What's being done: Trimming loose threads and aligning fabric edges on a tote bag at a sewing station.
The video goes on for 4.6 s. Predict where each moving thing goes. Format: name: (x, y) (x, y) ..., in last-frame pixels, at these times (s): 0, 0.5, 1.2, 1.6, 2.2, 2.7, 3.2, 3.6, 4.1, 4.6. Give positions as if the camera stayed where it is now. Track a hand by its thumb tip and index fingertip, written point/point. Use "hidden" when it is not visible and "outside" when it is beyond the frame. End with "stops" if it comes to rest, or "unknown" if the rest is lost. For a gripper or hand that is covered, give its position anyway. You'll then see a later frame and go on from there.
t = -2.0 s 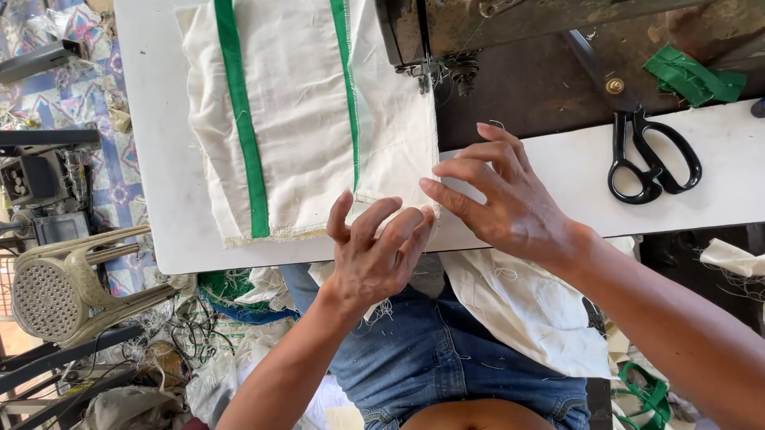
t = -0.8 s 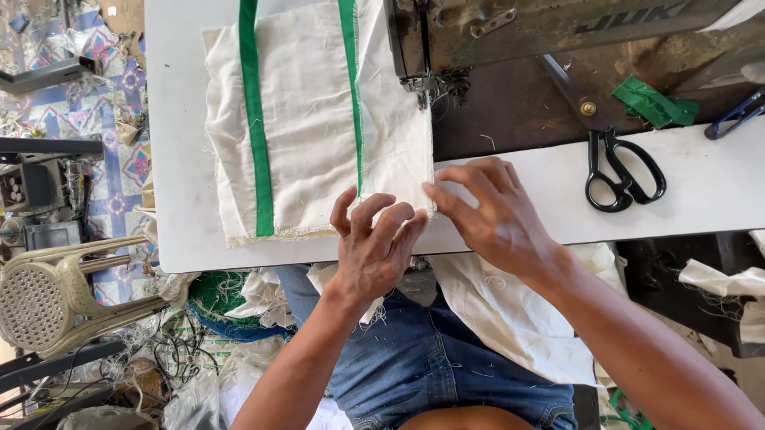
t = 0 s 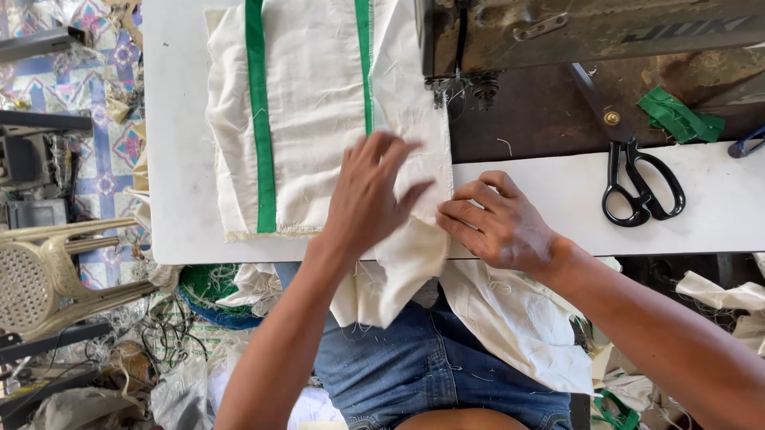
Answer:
cream tote bag with green straps: (330, 110) (335, 107) (333, 108) (332, 109) (328, 76) (318, 52) (316, 47) (325, 40) (328, 41) (331, 41)
left hand: (425, 184)/(419, 145) (539, 231)/(557, 219) (377, 177)/(363, 127) (441, 187)/(448, 144) (428, 165)/(437, 146) (423, 143)/(432, 131) (422, 118)/(428, 114) (428, 135)/(431, 135) (421, 125)/(429, 125) (422, 124)/(430, 124)
right hand: (439, 214)/(444, 219) (451, 213)/(450, 223) (460, 211)/(444, 217) (449, 214)/(445, 212) (448, 165)/(440, 176) (454, 140)/(433, 146) (449, 109)/(436, 127) (442, 126)/(439, 122) (446, 145)/(456, 145) (445, 146)/(442, 134)

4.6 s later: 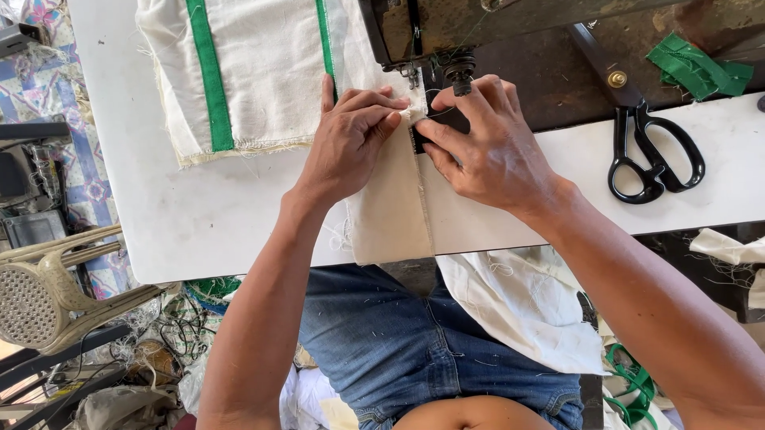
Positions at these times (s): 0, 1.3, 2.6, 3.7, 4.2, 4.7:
cream tote bag with green straps: (277, 30) (269, 15) outside outside outside (269, 6)
left hand: (398, 116)/(409, 112) (403, 125)/(408, 119) (398, 131)/(411, 98) (406, 124)/(408, 90) (400, 121)/(403, 91) (258, 35)/(249, 4)
right hand: (427, 138)/(422, 125) (414, 174)/(424, 124) (423, 155)/(425, 102) unknown

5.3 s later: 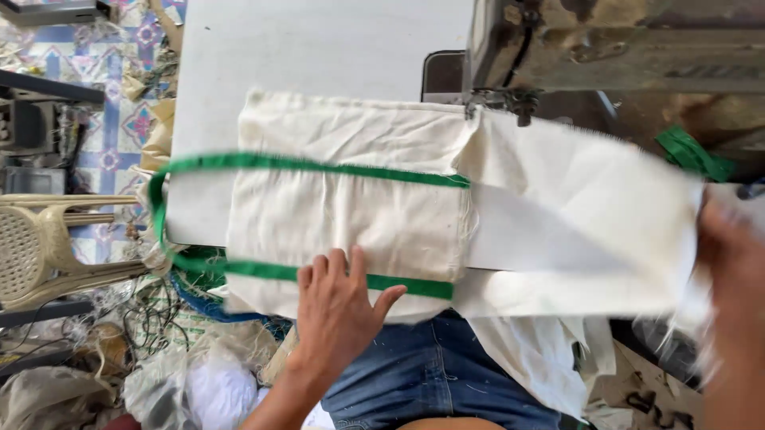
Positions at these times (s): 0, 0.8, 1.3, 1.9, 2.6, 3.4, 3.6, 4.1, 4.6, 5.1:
cream tote bag with green straps: (353, 209) (373, 216) (372, 219) (372, 212) (374, 207) (371, 205) (371, 205) (365, 200) (363, 194) (359, 194)
left hand: (404, 283)/(355, 259) (413, 96)/(433, 99) (395, 99)/(412, 110) (413, 104)/(430, 93) (414, 84)/(423, 86) (395, 89)/(414, 81) (389, 92)/(414, 62) (449, 171)/(448, 154) (459, 182)/(465, 160) (457, 183)/(462, 158)
right hand: (699, 221)/(689, 207) (571, 310)/(567, 301) (433, 328)/(468, 355) (442, 304)/(466, 328) (444, 297)/(447, 314) (437, 296)/(444, 309) (438, 291)/(433, 290) (436, 304)/(443, 321) (440, 316)/(438, 324) (432, 327)/(466, 353)

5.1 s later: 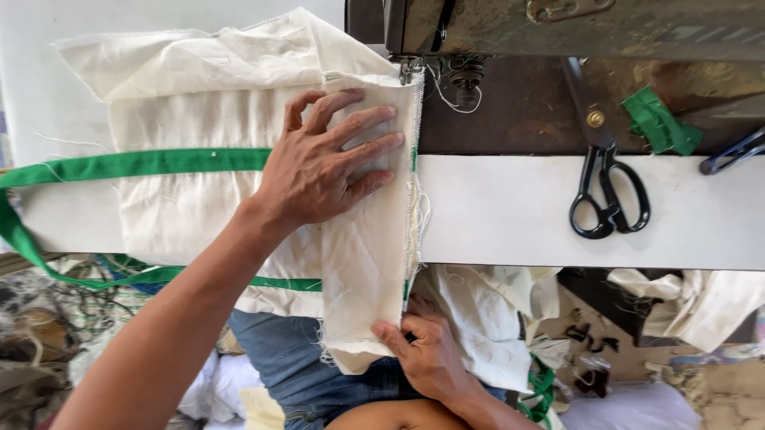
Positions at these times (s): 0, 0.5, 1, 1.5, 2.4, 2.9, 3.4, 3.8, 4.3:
cream tote bag with green straps: (273, 185) (272, 169) (273, 182) (286, 177) (287, 183) (285, 187) (272, 183) (273, 175) (266, 165)
left hand: (394, 170)/(399, 138) (389, 154)/(402, 112) (401, 375)/(390, 315) (373, 347)/(370, 350) (382, 347)/(376, 354) (386, 348)/(380, 353) (378, 185)/(386, 159) (389, 179)/(405, 134) (386, 177)/(408, 142)
right hand: (376, 328)/(413, 353) (381, 305)/(384, 317) (390, 342)/(385, 340) (401, 307)/(404, 287) (398, 335)/(410, 301) (397, 334)/(387, 329) (402, 338)/(392, 327) (413, 324)/(391, 332) (392, 324)/(387, 327)

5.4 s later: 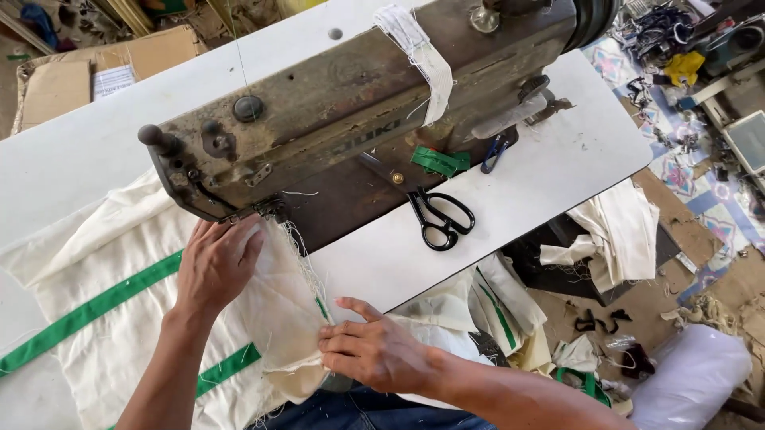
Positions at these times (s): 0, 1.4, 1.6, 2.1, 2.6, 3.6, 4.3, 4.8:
cream tote bag with green straps: (173, 322) (161, 274) (165, 276) (163, 286) (162, 289) (141, 259) (138, 245) (141, 244)
left hand: (259, 234)/(259, 218) (270, 226)/(245, 204) (281, 246)/(257, 213) (293, 287)/(287, 280) (293, 292)/(294, 273) (274, 269)/(275, 249) (299, 292)/(283, 278) (292, 287)/(288, 283)
right hand: (324, 354)/(324, 362) (300, 335)/(300, 329) (306, 332)/(301, 334) (310, 338)/(304, 337) (309, 338)/(306, 338) (294, 290)/(288, 296) (294, 281)/(289, 284) (296, 279)/(290, 282)

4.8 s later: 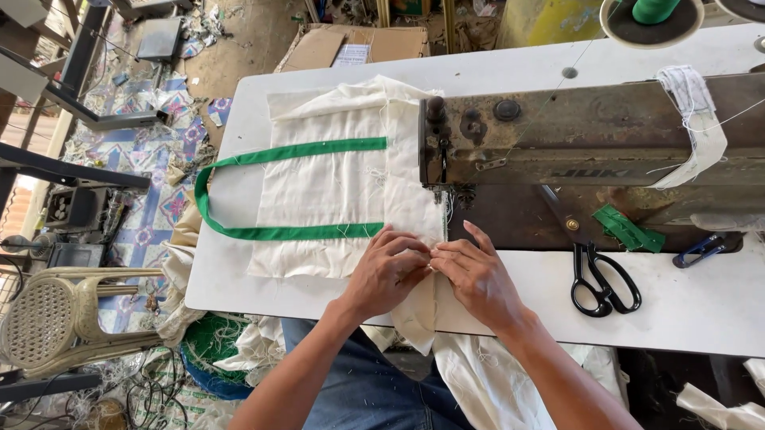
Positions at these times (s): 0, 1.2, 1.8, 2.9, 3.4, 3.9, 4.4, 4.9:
cream tote bag with green straps: (350, 179) (351, 182) (345, 183) (348, 178) (344, 163) (346, 152) (353, 154) (354, 152)
left hand: (430, 268)/(428, 264) (421, 253)/(420, 262) (424, 261)/(420, 263) (418, 262)/(433, 232) (415, 243)/(432, 211) (430, 240)/(433, 216) (430, 257)/(431, 234) (426, 241)/(426, 240)
right hand: (437, 264)/(431, 263) (434, 265)/(433, 255) (435, 263)/(439, 266) (432, 266)/(436, 268) (431, 241)/(437, 245) (437, 229)/(441, 233) (436, 262)/(438, 238) (436, 263)/(437, 234)

